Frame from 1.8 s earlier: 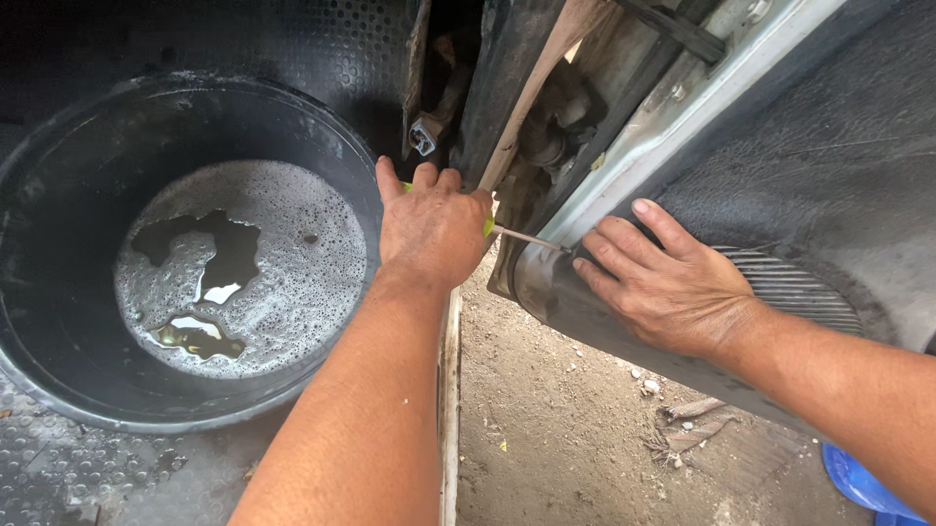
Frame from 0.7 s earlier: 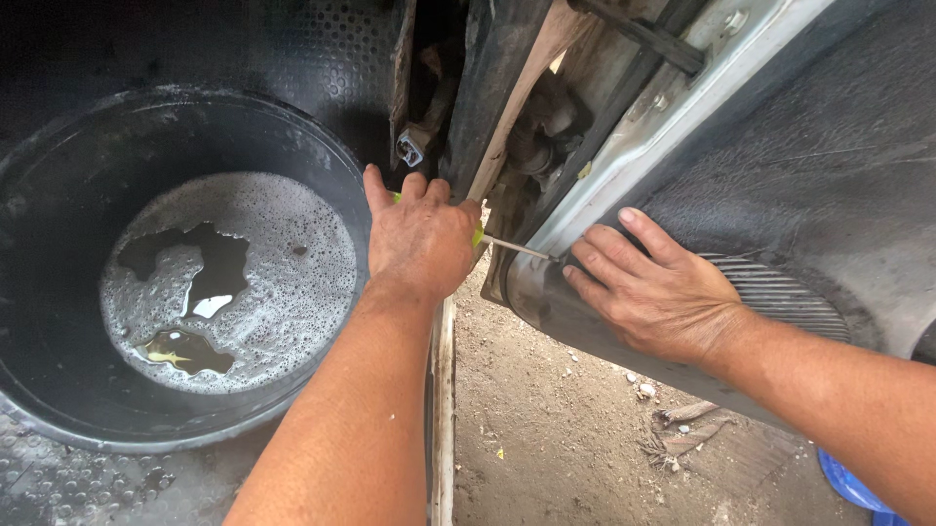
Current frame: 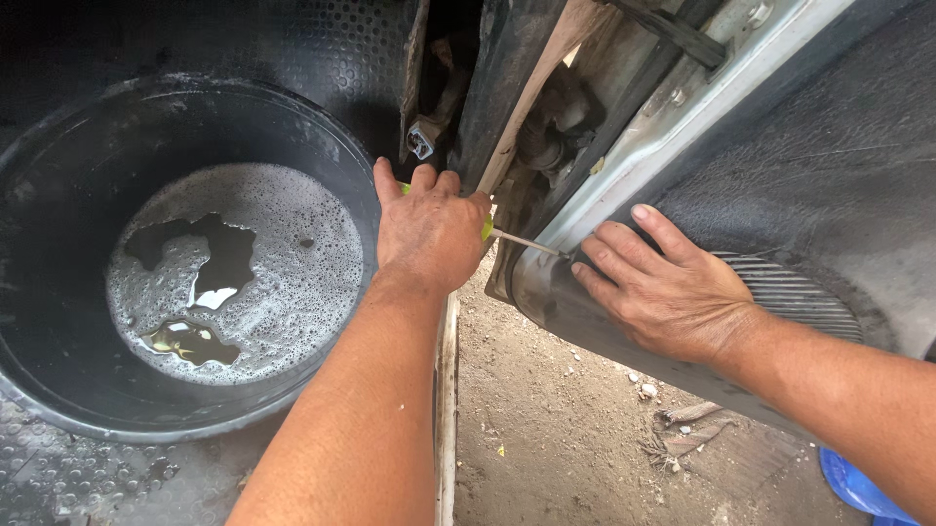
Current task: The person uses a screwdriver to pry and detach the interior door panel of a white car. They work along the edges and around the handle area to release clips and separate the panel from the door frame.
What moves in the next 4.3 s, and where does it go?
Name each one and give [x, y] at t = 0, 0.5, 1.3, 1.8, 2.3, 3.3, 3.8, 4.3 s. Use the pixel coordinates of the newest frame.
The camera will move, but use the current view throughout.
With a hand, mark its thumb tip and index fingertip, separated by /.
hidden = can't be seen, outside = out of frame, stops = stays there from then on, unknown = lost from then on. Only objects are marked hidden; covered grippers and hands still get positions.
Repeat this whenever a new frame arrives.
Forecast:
left hand: [455, 229]/[480, 211] [457, 229]/[484, 209] [464, 225]/[479, 209] [474, 242]/[472, 219] [470, 240]/[468, 230] [464, 240]/[478, 231] [468, 248]/[476, 240] [459, 213]/[451, 193]
right hand: [613, 309]/[579, 263] [615, 309]/[580, 262] [617, 305]/[580, 257] [606, 275]/[582, 237] [572, 275]/[580, 267] [545, 268]/[578, 259] [542, 263]/[551, 254] [561, 250]/[558, 249]

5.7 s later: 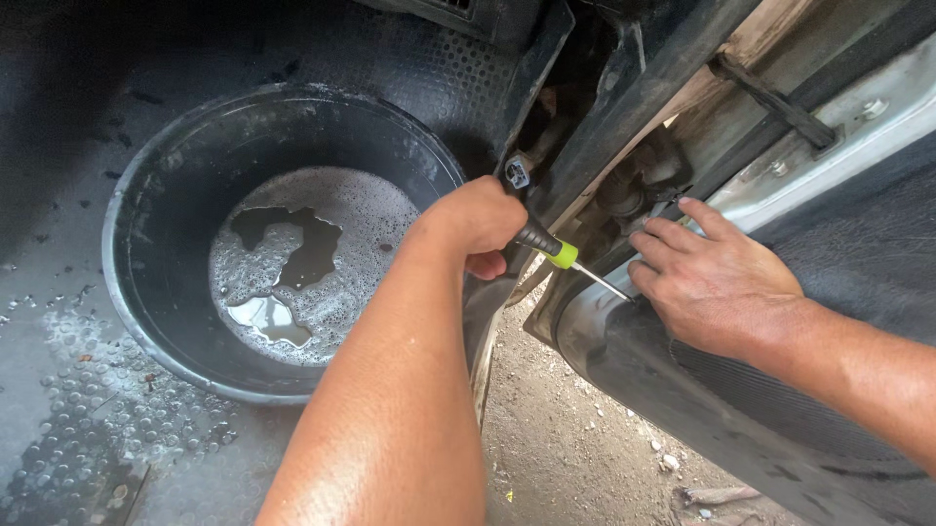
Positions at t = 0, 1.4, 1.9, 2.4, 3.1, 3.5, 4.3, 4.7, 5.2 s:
left hand: [519, 203]/[504, 232] [539, 182]/[515, 226] [535, 185]/[493, 237] [521, 193]/[512, 206] [520, 188]/[502, 220] [528, 186]/[519, 191] [527, 193]/[508, 222] [526, 186]/[511, 203] [541, 195]/[520, 214]
right hand: [668, 294]/[645, 260] [611, 293]/[612, 289] [619, 292]/[610, 293] [617, 280]/[612, 289] [615, 289]/[614, 292] [621, 287]/[621, 286] [621, 291]/[614, 287] [610, 286]/[612, 282] [624, 284]/[610, 288]

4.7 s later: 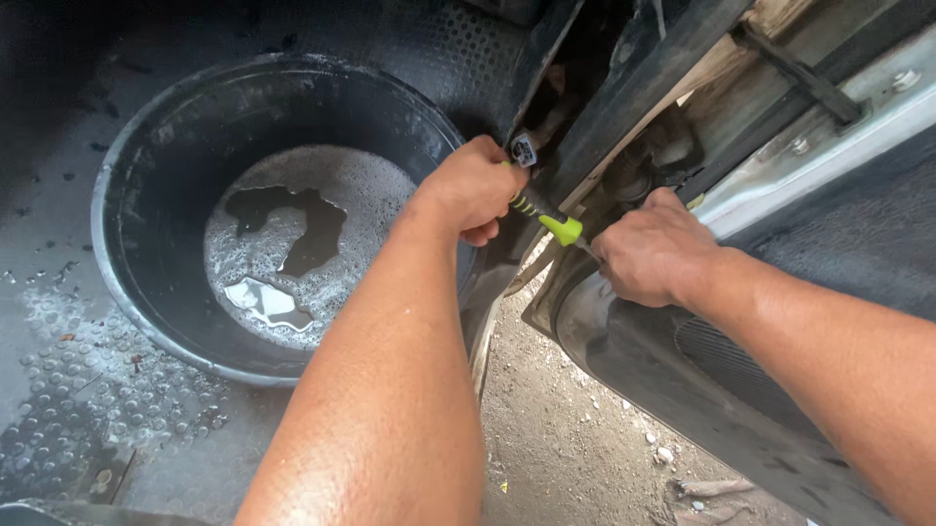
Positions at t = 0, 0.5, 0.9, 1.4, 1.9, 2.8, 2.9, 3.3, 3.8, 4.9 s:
green and black screwdriver: [553, 222] [559, 225] [555, 232] [563, 227] [555, 219] [552, 239] [556, 240] [559, 244] [556, 239] [564, 239]
left hand: [527, 166]/[511, 185] [543, 176]/[521, 196] [538, 159]/[507, 206] [541, 161]/[498, 177] [537, 163]/[513, 187] [531, 194]/[504, 218] [533, 198]/[505, 218] [529, 190]/[492, 222] [530, 218]/[503, 200] [541, 187]/[506, 224]
right hand: [610, 272]/[612, 268] [625, 270]/[609, 275] [629, 286]/[622, 276] [622, 282]/[630, 281] [611, 276]/[621, 270] [681, 297]/[652, 234] [694, 326]/[670, 252] [695, 343]/[691, 274] [690, 325]/[685, 264] [689, 323]/[689, 277]

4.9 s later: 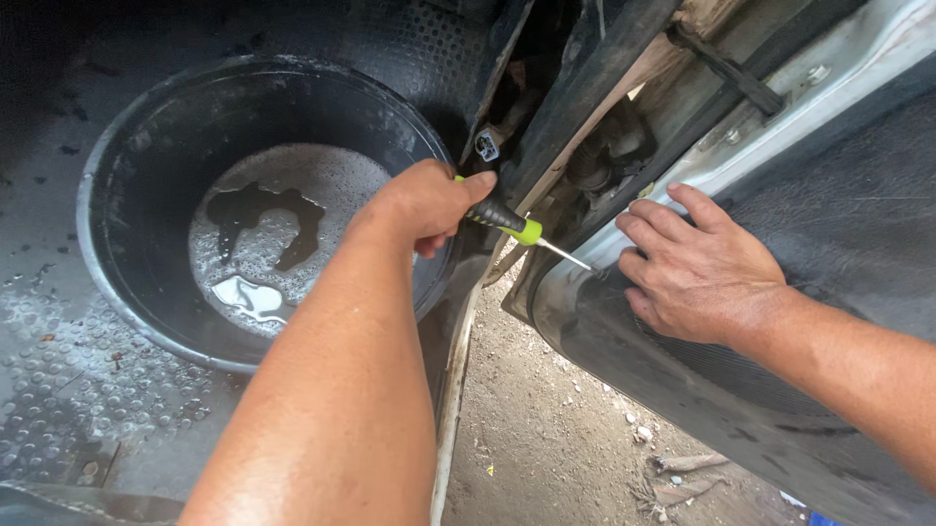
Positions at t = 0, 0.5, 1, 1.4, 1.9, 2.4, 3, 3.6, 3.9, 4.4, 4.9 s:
green and black screwdriver: [515, 225] [507, 228] [511, 223] [509, 227] [515, 217] [516, 216] [474, 175] [445, 175] [459, 187] [480, 207] [508, 229]
left hand: [487, 175]/[460, 214] [473, 169]/[450, 205] [476, 176]/[463, 194] [482, 185]/[462, 197] [484, 165]/[476, 181] [498, 153]/[480, 191] [460, 124]/[422, 118] [421, 121]/[389, 112] [429, 145]/[404, 126] [457, 193]/[456, 155] [480, 228]/[502, 190]
right hand: [634, 299]/[634, 256] [629, 299]/[631, 255] [628, 296]/[629, 254] [629, 296]/[631, 254] [630, 297]/[633, 254] [634, 300]/[638, 260] [602, 283]/[614, 272] [585, 280]/[593, 277] [587, 287]/[592, 282] [576, 281]/[580, 273] [578, 292]/[582, 282]

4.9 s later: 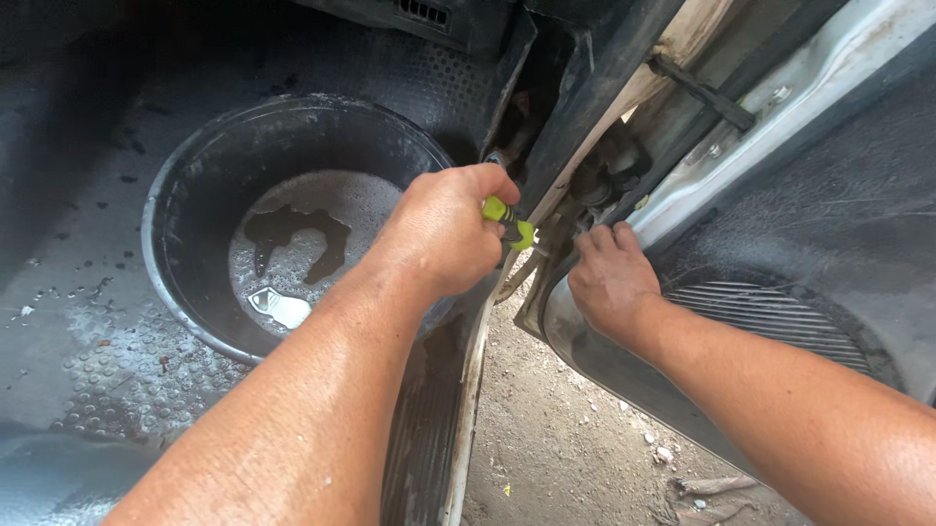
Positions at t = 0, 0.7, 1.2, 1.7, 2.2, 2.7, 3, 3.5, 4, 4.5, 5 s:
green and black screwdriver: [513, 229] [531, 233] [534, 234] [536, 232] [537, 233] [537, 232] [535, 229] [533, 229] [538, 225] [537, 224] [531, 227]
left hand: [488, 228]/[508, 195] [529, 232]/[523, 200] [529, 231]/[525, 202] [529, 230]/[525, 199] [528, 231]/[524, 202] [529, 228]/[527, 197] [526, 224]/[525, 194] stops
right hand: [590, 290]/[594, 281] [591, 298]/[596, 287] [590, 298]/[594, 286] [591, 294]/[596, 279] [593, 292]/[599, 278] [597, 289]/[603, 277] [595, 292]/[598, 280] [595, 297]/[601, 288] [607, 297]/[615, 289] [607, 306]/[612, 300] [595, 304]/[594, 297]

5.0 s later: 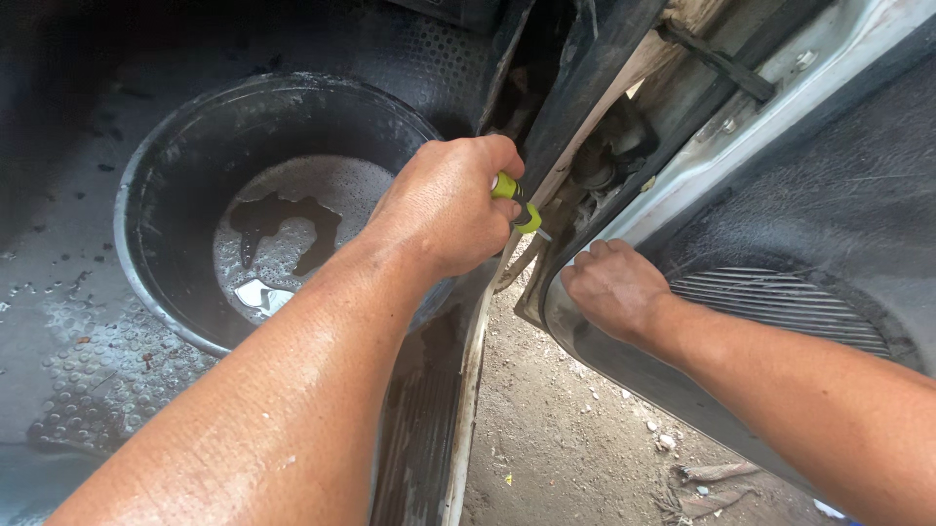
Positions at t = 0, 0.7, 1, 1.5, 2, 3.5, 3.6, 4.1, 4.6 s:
green and black screwdriver: [522, 212] [528, 211] [530, 207] [532, 208] [534, 206] [542, 197] [548, 180] hidden hidden
small metal screw: hidden hidden hidden hidden hidden [594, 250] [615, 223] outside hidden
left hand: [513, 208]/[517, 173] [514, 206]/[523, 169] [515, 205]/[522, 167] [515, 206]/[523, 168] [520, 203]/[528, 165] [527, 192]/[529, 151] [530, 184]/[528, 135] unknown
right hand: [589, 293]/[588, 286] [597, 287]/[601, 280] [598, 291]/[604, 286] [595, 291]/[595, 282] [605, 286]/[610, 278] [596, 234]/[596, 226] [623, 209]/[619, 202] outside/[930, 284] unknown

